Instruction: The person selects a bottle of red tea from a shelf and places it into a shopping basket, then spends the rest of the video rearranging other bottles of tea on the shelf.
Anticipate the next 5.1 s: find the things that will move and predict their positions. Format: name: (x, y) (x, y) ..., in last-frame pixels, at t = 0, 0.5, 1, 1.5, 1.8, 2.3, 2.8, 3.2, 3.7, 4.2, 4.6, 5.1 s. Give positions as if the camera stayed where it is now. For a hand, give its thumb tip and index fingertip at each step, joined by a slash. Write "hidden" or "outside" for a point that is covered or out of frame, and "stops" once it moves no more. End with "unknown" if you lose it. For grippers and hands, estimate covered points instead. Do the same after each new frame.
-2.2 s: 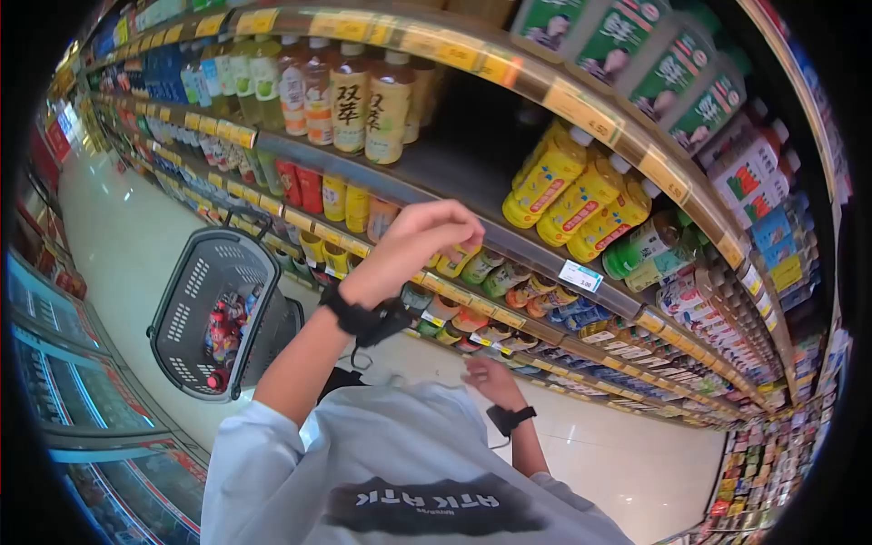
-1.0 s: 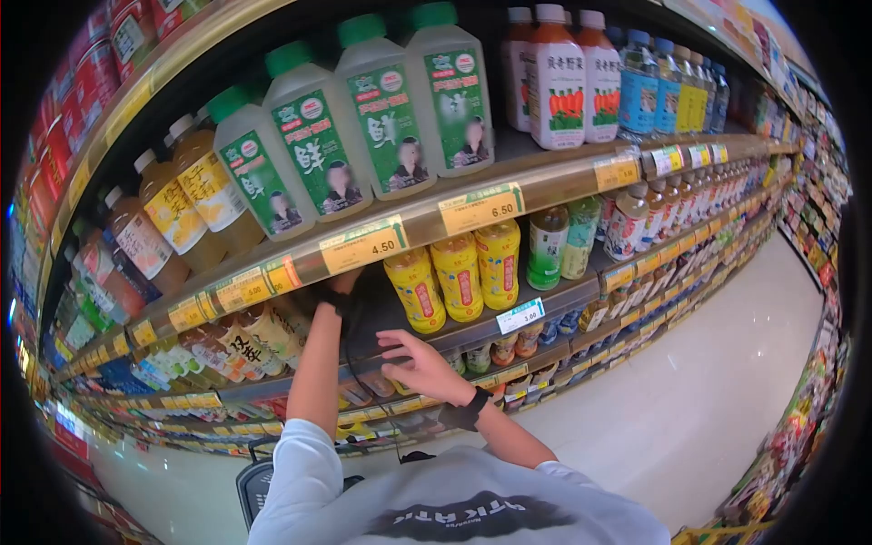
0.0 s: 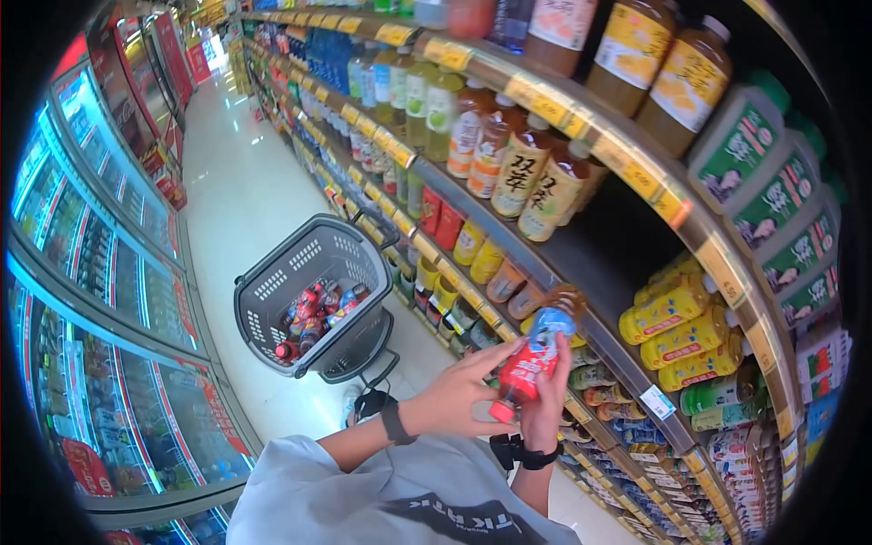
red-label iced tea bottle: (537, 354) (317, 350) (269, 351) (284, 349) hidden hidden hidden hidden hidden hidden hidden hidden
left hand: (505, 427)/(501, 405) (329, 390)/(320, 390) (275, 372)/(275, 380) (281, 379)/(290, 369) (299, 376)/(303, 363) (330, 437)/(333, 429) (298, 459)/(298, 458) (324, 440)/(326, 429) (373, 416)/(385, 425) (390, 402)/(397, 412) (587, 342)/(597, 334) (669, 272)/(675, 275)
right hand: (538, 370)/(559, 333) (317, 351)/(318, 340) (272, 352)/(277, 344) (300, 367)/(309, 361) (326, 390)/(330, 386) (426, 473)/(421, 468) (405, 537)/(407, 536) (453, 473)/(441, 472) (386, 436)/(383, 429) (400, 426)/(395, 424) (482, 402)/(473, 401) (673, 391)/(703, 394)

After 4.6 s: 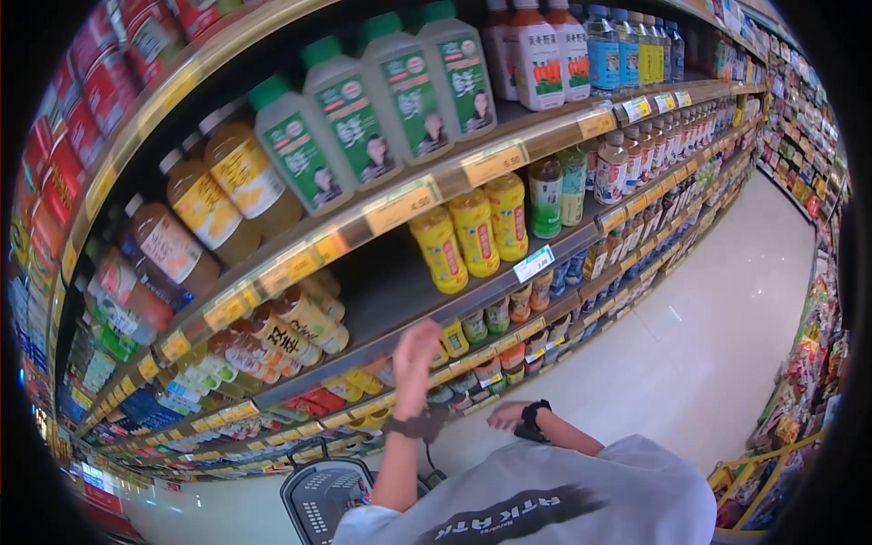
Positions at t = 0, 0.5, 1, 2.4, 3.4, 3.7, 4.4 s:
left hand: (433, 340)/(433, 325) (407, 236)/(416, 225) (408, 239)/(416, 227) (410, 217)/(435, 209) (420, 276)/(426, 268) (413, 445)/(418, 440) (399, 544)/(384, 543)
right hand: (487, 420)/(487, 425) (519, 253)/(535, 220) (510, 251)/(528, 217) (492, 274)/(499, 237) (507, 333)/(503, 315) (472, 458)/(465, 444) outside

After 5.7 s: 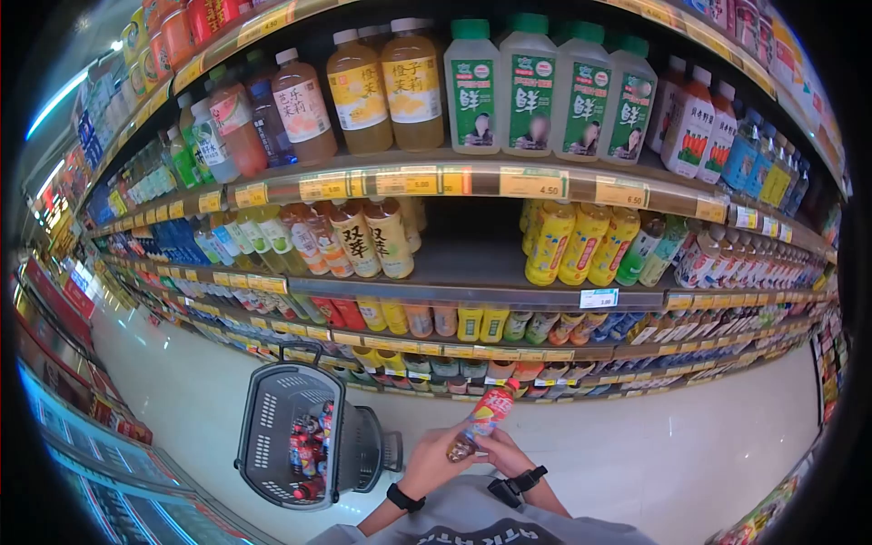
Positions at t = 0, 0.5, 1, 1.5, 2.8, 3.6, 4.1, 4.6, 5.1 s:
red-label iced tea bottle: (485, 417) (507, 384) (453, 261) (436, 230) (442, 224) (436, 221) (434, 213) stops
left hand: (475, 459)/(467, 421) (483, 421)/(478, 384) (455, 302)/(424, 254) (451, 286)/(421, 249) (455, 258)/(426, 225) (425, 340)/(415, 322) (388, 514)/(380, 508) (312, 495)/(309, 493) (313, 490)/(309, 478)
right hand: (475, 437)/(468, 425) (480, 417)/(491, 386) (443, 281)/(454, 251) (435, 253)/(449, 229) (434, 224)/(447, 209) (439, 247)/(454, 217) (434, 250)/(456, 220) (433, 262)/(448, 240) (363, 493)/(369, 482)

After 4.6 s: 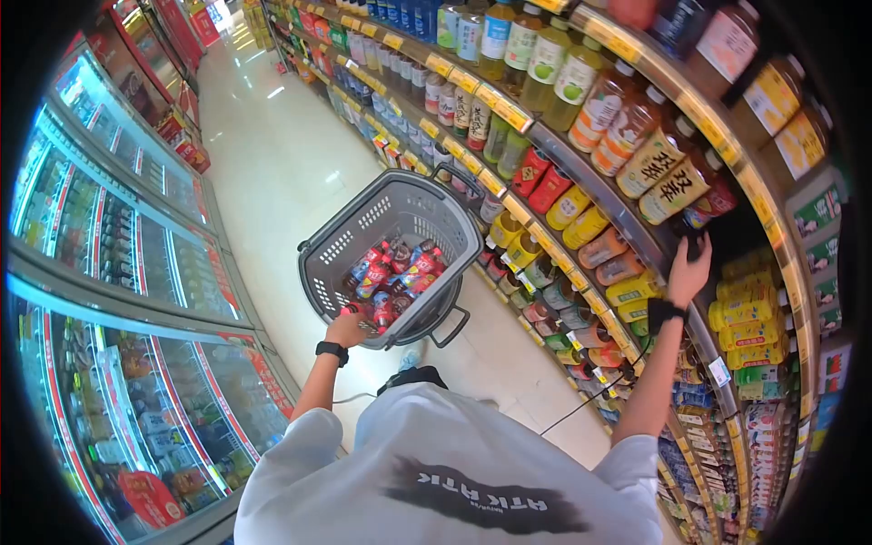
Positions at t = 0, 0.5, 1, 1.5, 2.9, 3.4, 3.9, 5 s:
red-label iced tea bottle: hidden hidden (382, 289) (592, 316) (708, 231) (704, 215) stops
left hand: (372, 331)/(367, 325) (361, 317)/(362, 302) (372, 309)/(377, 293) (657, 397)/(673, 378) (672, 274)/(685, 230) (671, 279)/(687, 235) (450, 316)/(453, 301) (415, 307)/(407, 299)
right hand: (683, 240)/(702, 235) (433, 367)/(441, 357) (404, 341)/(423, 308) (513, 328)/(534, 302) (685, 234)/(703, 226) (685, 232)/(701, 227) (612, 304)/(621, 295) (402, 316)/(408, 310)

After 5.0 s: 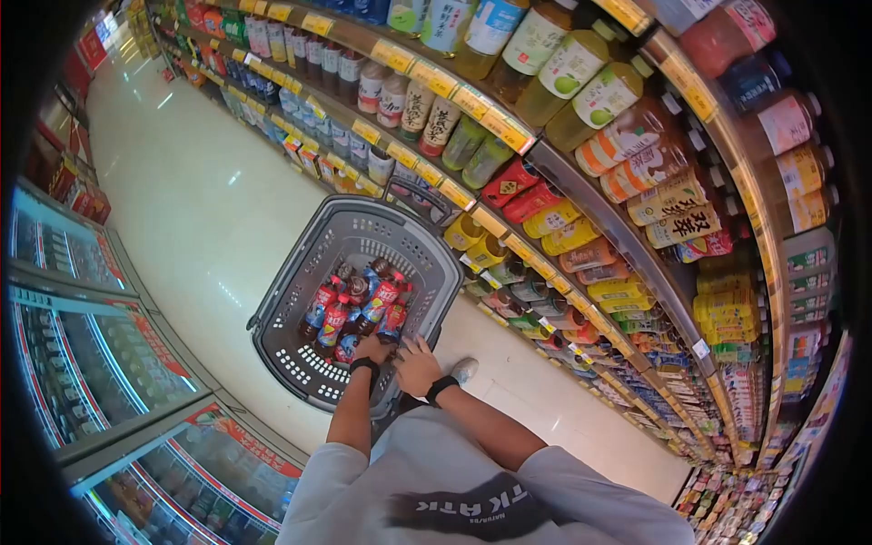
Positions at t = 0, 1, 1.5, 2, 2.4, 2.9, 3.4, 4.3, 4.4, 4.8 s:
red-label iced tea bottle: hidden (637, 350) (730, 317) (725, 277) (728, 279) (728, 279) (727, 279) (721, 262) (720, 260) (714, 253)
left hand: (392, 346)/(378, 335) (591, 391)/(585, 350) (682, 330)/(698, 295) (687, 308)/(698, 269) (685, 295)/(691, 265) (686, 273)/(689, 263) (683, 262)/(692, 249) (681, 293)/(686, 272) (674, 300)/(680, 280) (517, 368)/(512, 355)
right hand: (396, 376)/(398, 365) (590, 376)/(573, 360) (682, 321)/(695, 307) (689, 287)/(706, 276) (690, 280)/(711, 277) unknown

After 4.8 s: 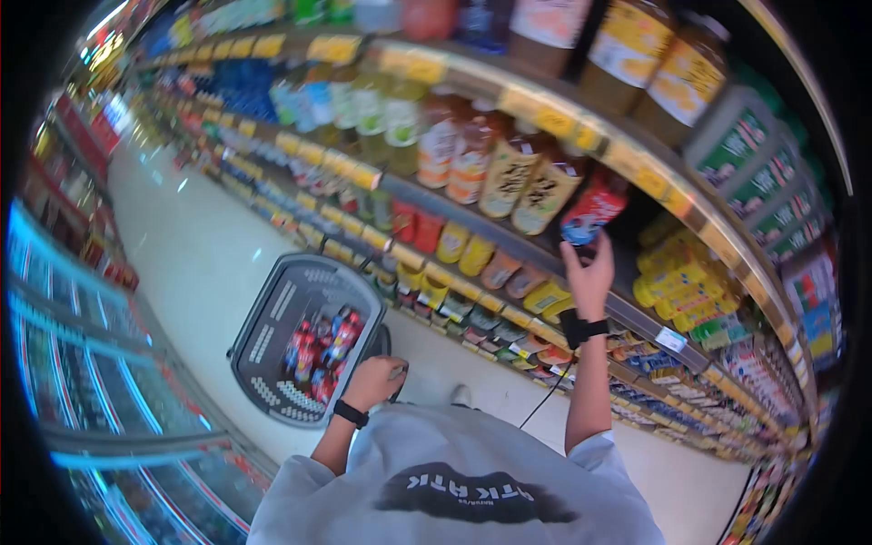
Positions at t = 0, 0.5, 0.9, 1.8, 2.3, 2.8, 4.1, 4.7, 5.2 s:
red-label iced tea bottle: hidden hidden hidden (316, 384) (504, 392) (582, 268) (588, 218) (588, 214) (582, 212)
left hand: (404, 376)/(404, 366) (311, 396)/(311, 391) (336, 403)/(336, 400) (323, 401)/(321, 391) (518, 432)/(531, 422) (597, 279)/(590, 242) (590, 251)/(583, 213) (589, 244)/(576, 203) (584, 243)/(568, 216)
right hand: (564, 245)/(597, 224) (566, 236)/(586, 213) (446, 384)/(447, 373) (353, 415)/(353, 374) (472, 389)/(498, 345) (558, 296)/(594, 267) (567, 243)/(599, 224) (571, 237)/(598, 223) (560, 238)/(599, 221)

